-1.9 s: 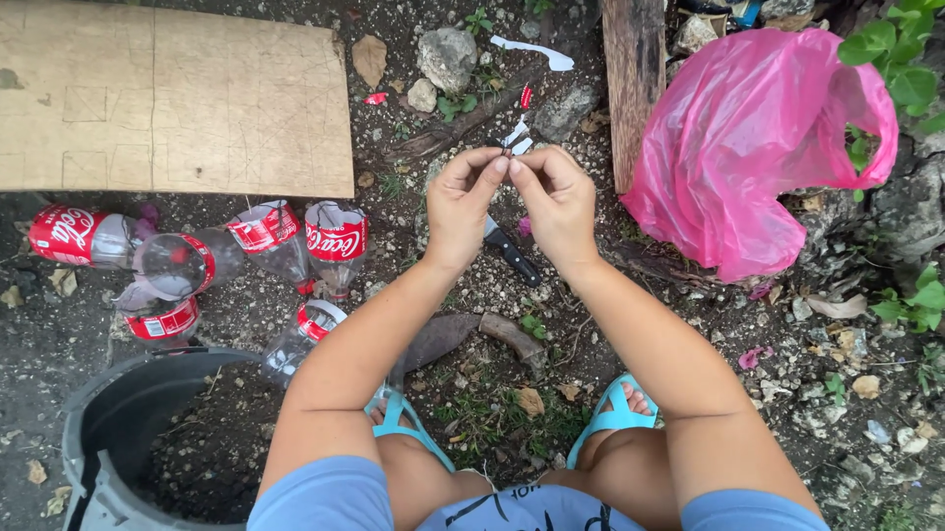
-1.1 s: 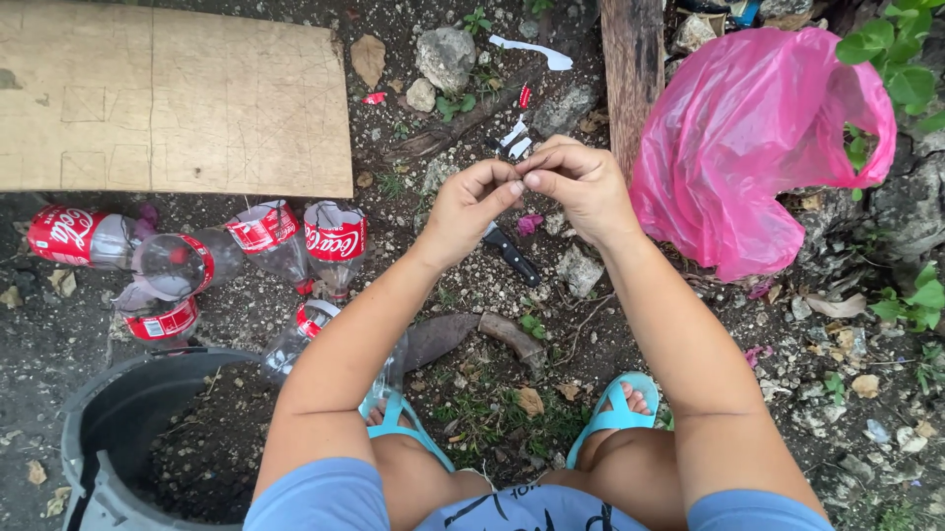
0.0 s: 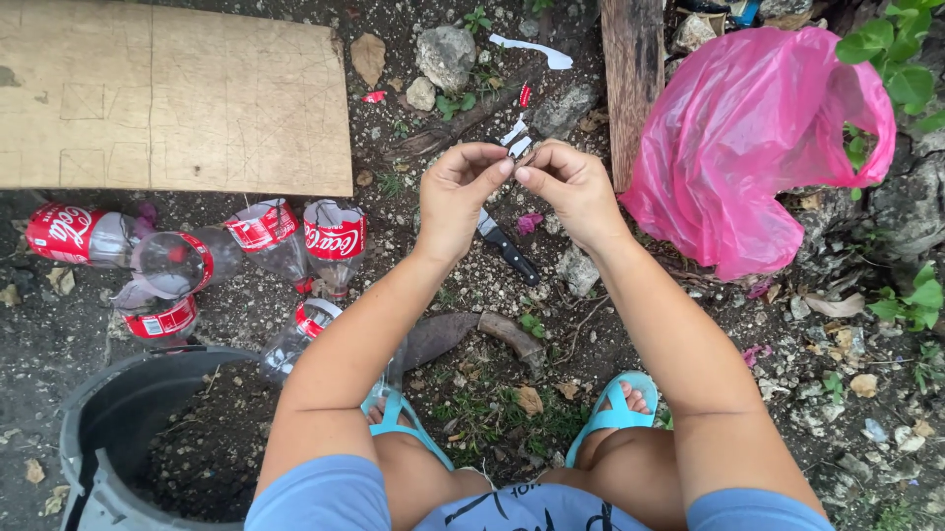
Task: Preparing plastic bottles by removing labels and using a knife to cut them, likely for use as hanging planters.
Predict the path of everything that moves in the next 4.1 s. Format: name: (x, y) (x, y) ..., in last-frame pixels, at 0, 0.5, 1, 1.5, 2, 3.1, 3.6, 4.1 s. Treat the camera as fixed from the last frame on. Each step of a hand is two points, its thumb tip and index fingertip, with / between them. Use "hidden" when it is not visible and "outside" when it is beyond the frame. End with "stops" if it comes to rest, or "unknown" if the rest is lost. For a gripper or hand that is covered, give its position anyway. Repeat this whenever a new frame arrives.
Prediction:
thin dark wire: (518, 159) (523, 160) (528, 159) (610, 124) (632, 131) (700, 129) (643, 151) (508, 179)
left hand: (506, 166)/(500, 152) (514, 178)/(513, 166) (519, 186)/(520, 173) (519, 197)/(515, 182) (533, 215)/(543, 208) (494, 165)/(476, 99) (524, 181)/(520, 189) (481, 185)/(474, 186)
right hand: (520, 173)/(528, 179) (529, 163)/(532, 164) (537, 155)/(539, 157) (649, 91)/(647, 99) (691, 78)/(687, 90) (861, 55)/(850, 70) (737, 76)/(743, 79) (536, 195)/(536, 190)

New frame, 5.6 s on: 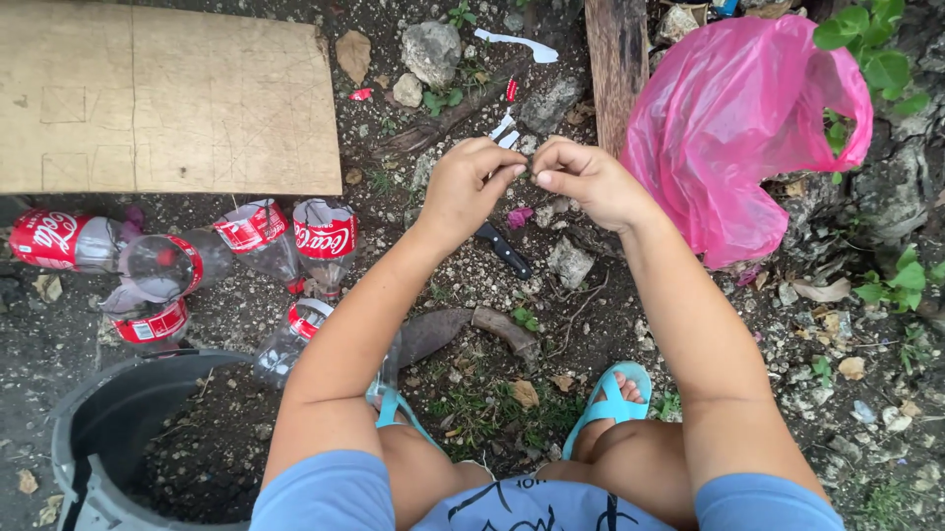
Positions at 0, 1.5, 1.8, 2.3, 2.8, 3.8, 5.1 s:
clear cut plastic bottle bottom without label: (382, 369) (351, 382) (446, 253) (484, 176) (477, 163) (502, 185) (503, 186)
thin dark wire: (529, 168) (546, 154) (529, 168) (510, 179) (504, 174) (493, 171) (473, 194)
left hand: (517, 170)/(519, 161) (399, 374)/(363, 311) (419, 212)/(433, 225) (440, 147)/(462, 174) (448, 157)/(427, 162) (487, 177)/(480, 154) (475, 197)/(471, 175)
right hand: (542, 177)/(540, 176) (548, 141)/(549, 130) (531, 163)/(538, 141) (516, 183)/(514, 176) (507, 169)/(506, 167) (493, 173)/(489, 173) (481, 188)/(480, 187)

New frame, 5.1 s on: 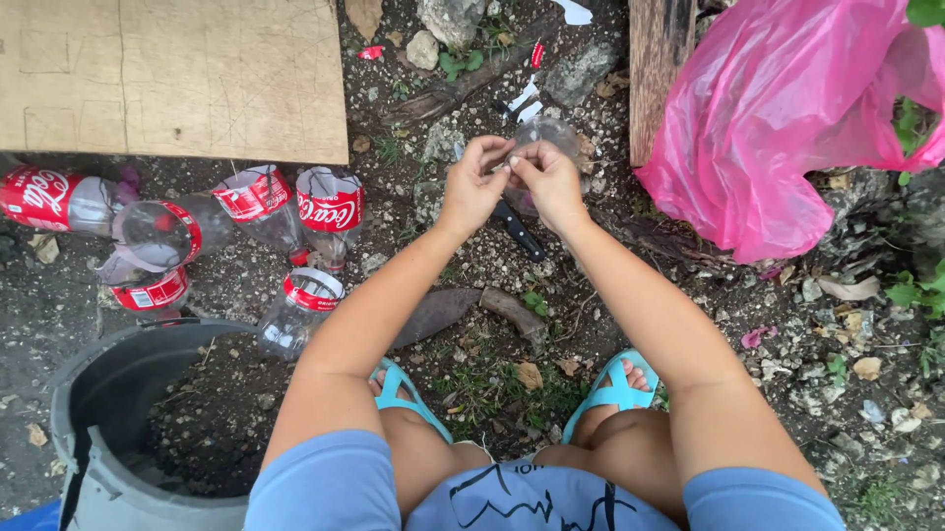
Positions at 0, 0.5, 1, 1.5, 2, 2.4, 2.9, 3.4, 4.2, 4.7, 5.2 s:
clear cut plastic bottle bottom without label: (542, 159) (545, 161) (557, 166) (574, 172) (584, 167) (559, 152) (557, 163) stops
thin dark wire: (505, 164) (508, 156) (523, 166) (546, 169) (549, 169) (540, 170) (549, 181) (551, 173) (547, 174) (542, 167) (536, 166)
left hand: (507, 167)/(505, 143) (506, 160)/(509, 147) (519, 179)/(522, 167) (539, 183)/(541, 168) (542, 183)/(546, 167) (530, 188)/(540, 172) (550, 196)/(549, 170) (544, 179)/(552, 166) (543, 175)/(538, 170) (540, 178)/(538, 158) (535, 173)/(539, 153)
right hand: (514, 158)/(513, 156) (512, 152)/(510, 153) (528, 167)/(526, 163) (552, 168)/(554, 164) (552, 170)/(557, 168) (542, 173)/(541, 168) (556, 179)/(558, 174) (558, 173)/(559, 169) (555, 177)/(555, 171) (545, 167)/(547, 161) (540, 165)/(536, 162)

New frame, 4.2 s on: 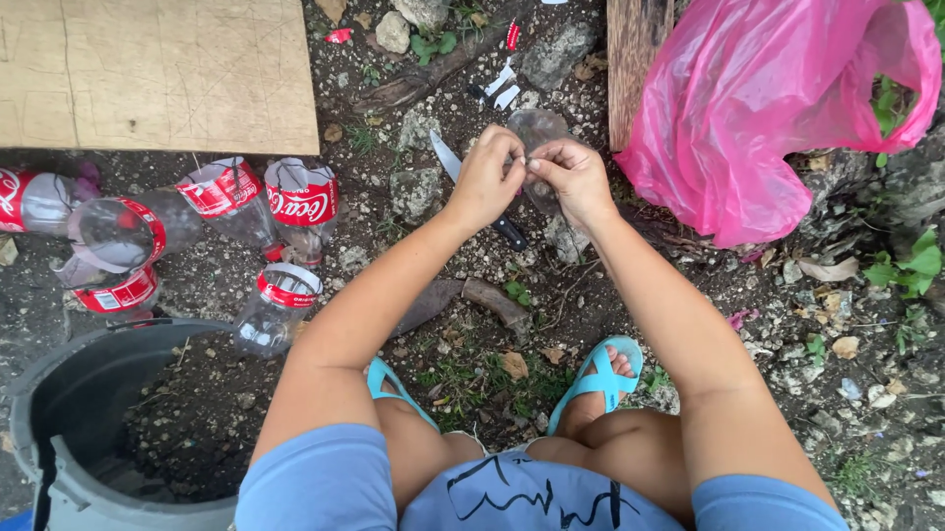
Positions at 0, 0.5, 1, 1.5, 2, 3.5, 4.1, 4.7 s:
right hand: (534, 162)/(534, 156) (524, 152)/(525, 146) (518, 151)/(515, 147) (524, 147)/(523, 147) (522, 161)/(518, 156) (539, 167)/(538, 165) (538, 168)/(534, 160) (534, 161)/(531, 154)

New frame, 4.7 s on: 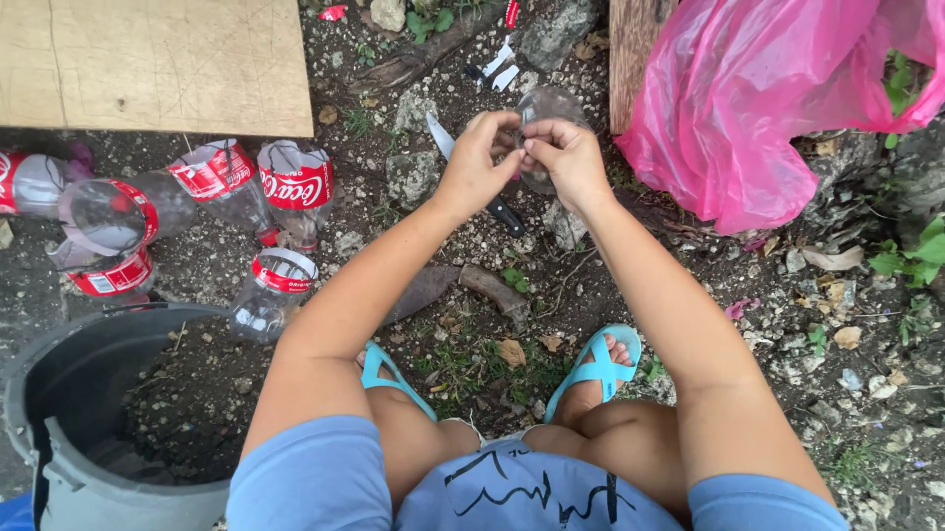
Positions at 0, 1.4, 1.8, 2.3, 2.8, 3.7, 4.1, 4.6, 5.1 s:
clear cut plastic bottle bottom without label: (549, 130) (562, 114) (560, 117) (557, 123) stops
left hand: (521, 154)/(517, 119) (516, 139)/(520, 111) (517, 139)/(521, 112) (515, 137)/(520, 113) (513, 127)/(519, 111) (504, 125)/(508, 120) (497, 120)/(497, 119) (473, 90)/(475, 88) (458, 138)/(465, 143)
right hand: (528, 142)/(524, 134) (522, 128)/(518, 124) (525, 120)/(524, 123) (524, 122)/(522, 120) (527, 123)/(526, 122) (528, 129)/(524, 125) stops

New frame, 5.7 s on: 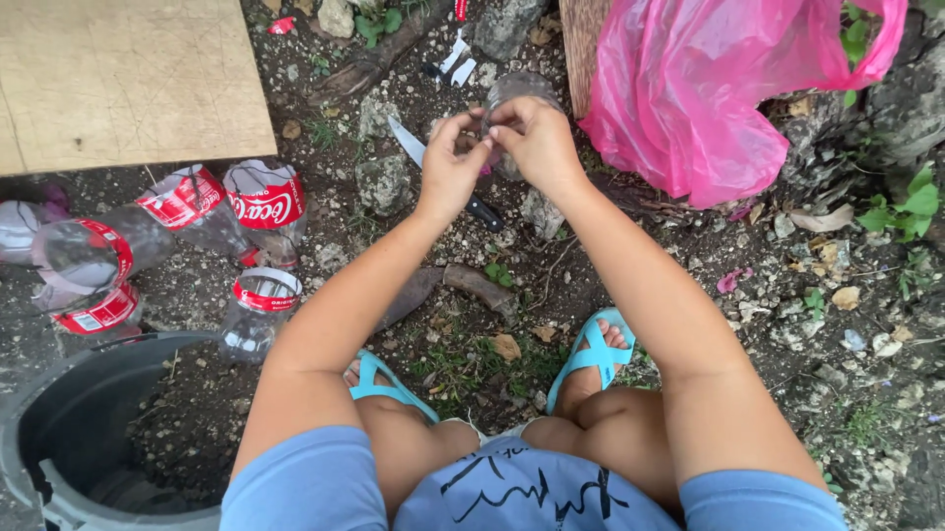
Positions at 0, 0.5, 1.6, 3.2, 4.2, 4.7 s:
clear cut plastic bottle bottom without label: (523, 115) (529, 122) (538, 119) (549, 134) (535, 120) (541, 130)
thin dark wire: (484, 128) (489, 128) (516, 132) (510, 124) (495, 127) (496, 131)
left hand: (490, 140)/(483, 109) (496, 145)/(491, 109) (513, 130)/(506, 117) (506, 121)/(499, 124) (489, 128)/(494, 125) (496, 130)/(493, 131)
right hand: (495, 132)/(498, 118) (526, 121)/(518, 124) (551, 107)/(539, 118) (882, 347)/(891, 317) (523, 140)/(522, 119) (822, 151)/(810, 144)

